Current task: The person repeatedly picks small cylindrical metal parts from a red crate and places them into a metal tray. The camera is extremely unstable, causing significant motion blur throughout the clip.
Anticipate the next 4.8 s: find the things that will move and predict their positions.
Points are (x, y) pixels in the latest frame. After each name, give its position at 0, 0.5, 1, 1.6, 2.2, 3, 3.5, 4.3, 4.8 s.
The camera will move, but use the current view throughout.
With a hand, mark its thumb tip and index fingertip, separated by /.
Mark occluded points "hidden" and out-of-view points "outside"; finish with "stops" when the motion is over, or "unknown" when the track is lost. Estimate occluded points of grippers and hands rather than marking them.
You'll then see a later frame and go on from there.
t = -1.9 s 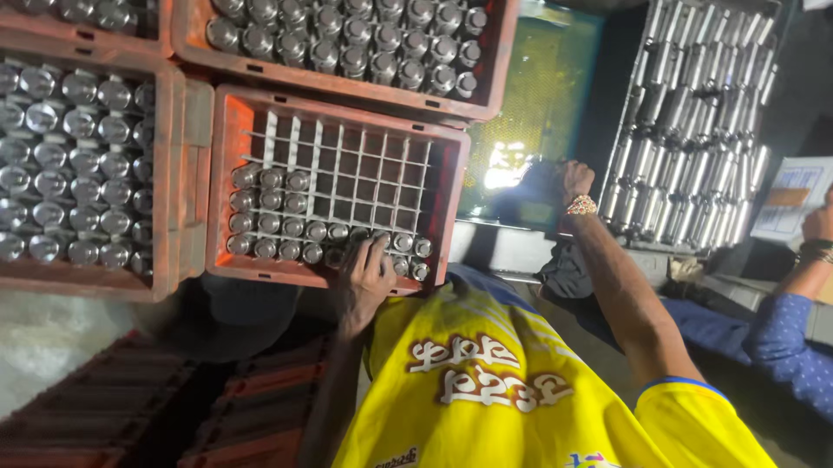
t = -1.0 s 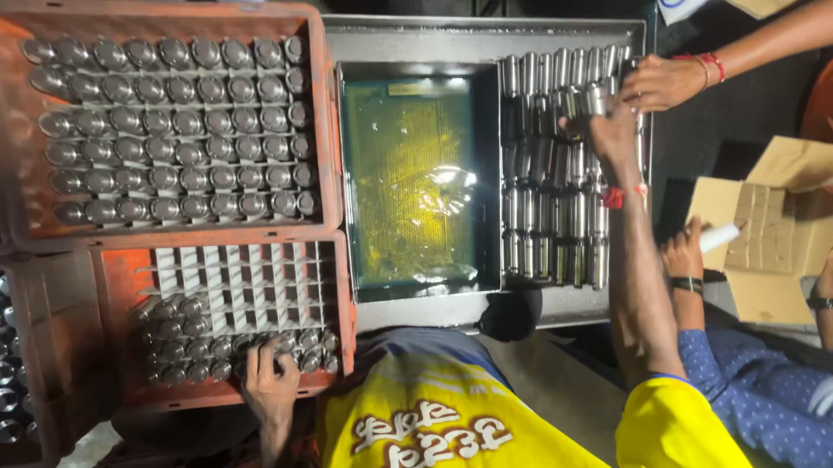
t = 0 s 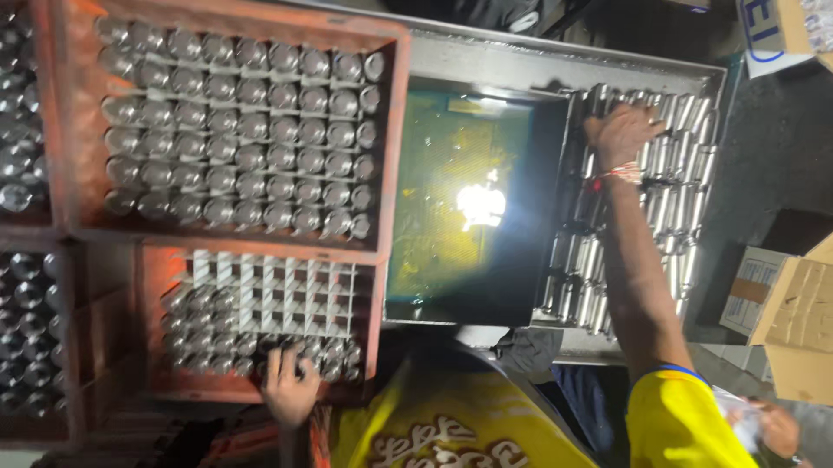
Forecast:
bunch of steel cylinders: hidden (218, 326) (217, 317) (383, 380) (455, 267) (746, 221) (709, 226) hidden hidden
bunch of steel cylinders: hidden hidden hidden hidden hidden hidden hidden (188, 323) (204, 348)
left hand: (303, 359)/(301, 345) (253, 353)/(256, 333) (207, 347)/(227, 328) (337, 430)/(343, 403) (262, 390)/(260, 378) (283, 366)/(285, 358) (298, 367)/(296, 361) (188, 345)/(202, 333) (194, 375)/(221, 357)
right hand: (592, 101)/(634, 91) (451, 310)/(450, 308) (450, 342)/(450, 339) (383, 379)/(392, 352) (464, 288)/(476, 253) (719, 222)/(722, 220) (705, 211)/(712, 210) (456, 343)/(457, 340) (386, 408)/(408, 368)

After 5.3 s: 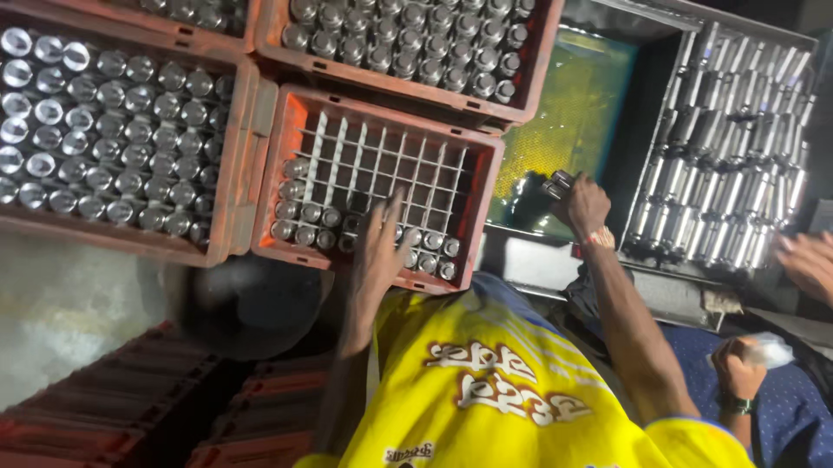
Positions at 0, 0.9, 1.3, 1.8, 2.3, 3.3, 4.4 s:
bunch of steel cylinders: (558, 186) (778, 251) (794, 244) (787, 208) hidden hidden hidden
bunch of steel cylinders: hidden hidden hidden hidden hidden (339, 173) (569, 187)
left hand: (419, 232)/(405, 191) (393, 234)/(398, 224) (388, 236)/(383, 222) (383, 235)/(381, 225) (395, 232)/(416, 205) (326, 199)/(336, 179) (400, 242)/(405, 233)
right hand: (555, 190)/(577, 175) (742, 251)/(746, 249) (782, 237)/(791, 242) (785, 200)/(800, 208) (648, 229)/(655, 231) (542, 255)/(563, 219) (575, 198)/(585, 186)

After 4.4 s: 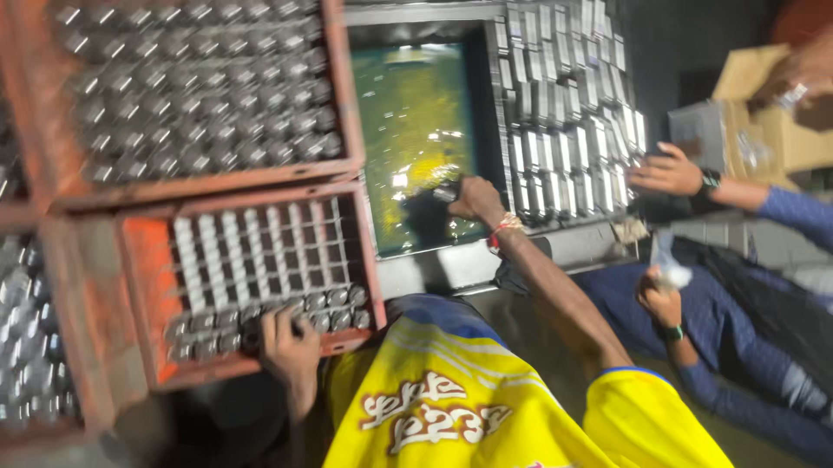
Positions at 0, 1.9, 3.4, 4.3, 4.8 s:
bunch of steel cylinders: hidden (354, 293) (436, 192) (659, 183) (637, 170)
left hand: (294, 318)/(295, 307) (340, 303)/(350, 277) (305, 312)/(298, 298) (298, 307)/(292, 301) (303, 303)/(297, 297)

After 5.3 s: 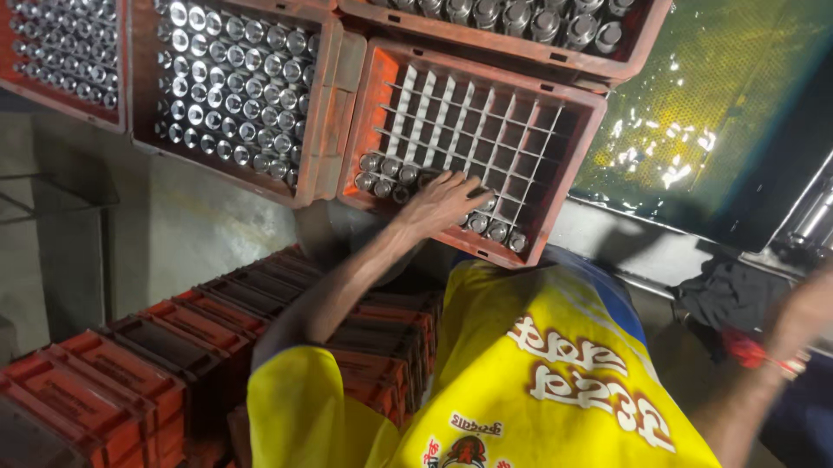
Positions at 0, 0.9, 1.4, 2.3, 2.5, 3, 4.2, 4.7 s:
bunch of steel cylinders: (479, 200) (675, 168) (697, 157) outside outside hidden hidden hidden
bunch of steel cylinders: hidden hidden hidden hidden hidden (437, 183) (446, 193) (678, 171)
left hand: (456, 203)/(488, 191) (507, 196)/(508, 159) (457, 196)/(459, 182) (455, 189)/(443, 177) (446, 191)/(438, 178) (444, 201)/(448, 175) (436, 210)/(465, 191) (518, 199)/(509, 150)

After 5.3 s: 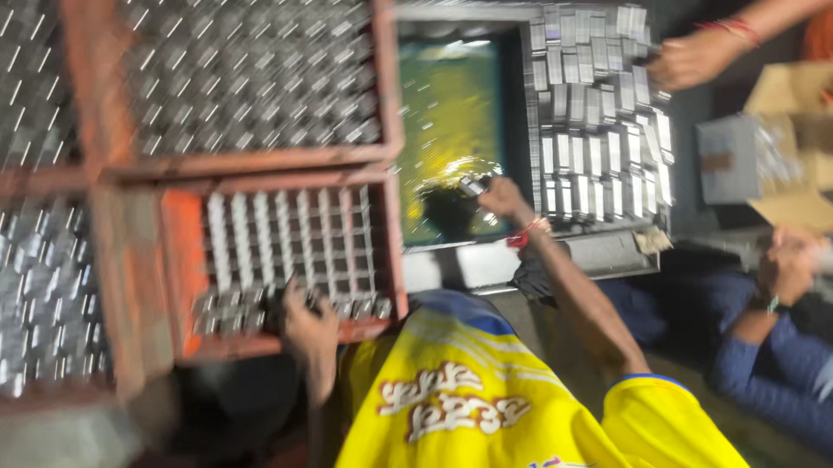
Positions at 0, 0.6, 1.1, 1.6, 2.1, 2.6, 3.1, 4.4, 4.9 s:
bunch of steel cylinders: (474, 186) (682, 190) (667, 156) hidden hidden hidden hidden hidden hidden
bunch of steel cylinders: hidden hidden hidden hidden (252, 293) (261, 290) (469, 196) (676, 191) (672, 110)
left hand: (318, 295)/(293, 279) (306, 293)/(283, 276) (313, 284)/(294, 279) (256, 309)/(263, 274) (231, 309)/(269, 288) (250, 313)/(269, 280) (354, 266)/(343, 244) (294, 301)/(292, 293) (297, 294)/(291, 292)
right hand: (475, 198)/(489, 190) (678, 192)/(679, 185) (669, 149)/(684, 147) (548, 207)/(550, 202) (485, 236)/(487, 236) (422, 271)/(431, 237) (479, 203)/(488, 181) (666, 187)/(685, 183) (674, 98)/(686, 96)

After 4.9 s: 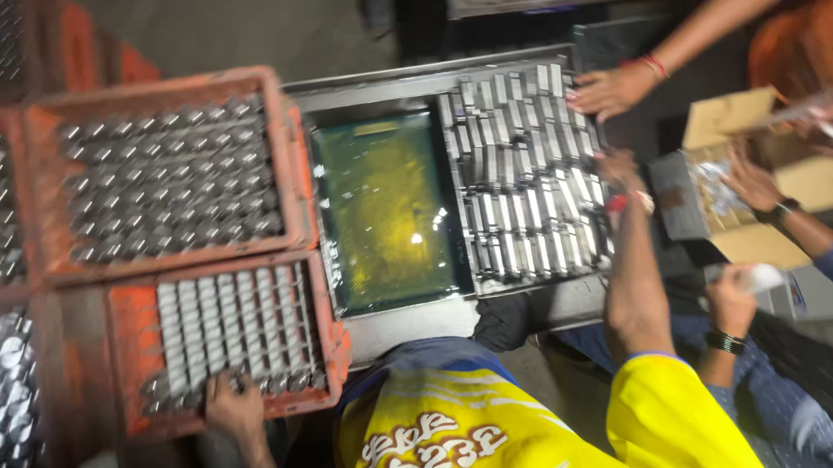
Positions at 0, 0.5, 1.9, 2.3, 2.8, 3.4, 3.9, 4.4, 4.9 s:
bunch of steel cylinders: hidden (157, 386) (345, 358) (413, 260) (449, 248) (628, 225) (593, 145) hidden hidden
left hand: (241, 373)/(235, 371) (212, 389)/(211, 373) (322, 393)/(319, 367) (268, 368)/(252, 346) (263, 369)/(247, 352) (258, 364)/(248, 350) (263, 363)/(249, 354) (235, 390)/(230, 365) (300, 396)/(324, 370)
right hand: (599, 151)/(612, 148) (492, 269)/(497, 264) (363, 367)/(358, 326) (423, 241)/(431, 232) (453, 243)/(452, 239) (611, 222)/(625, 218) (584, 158)/(605, 141) unknown

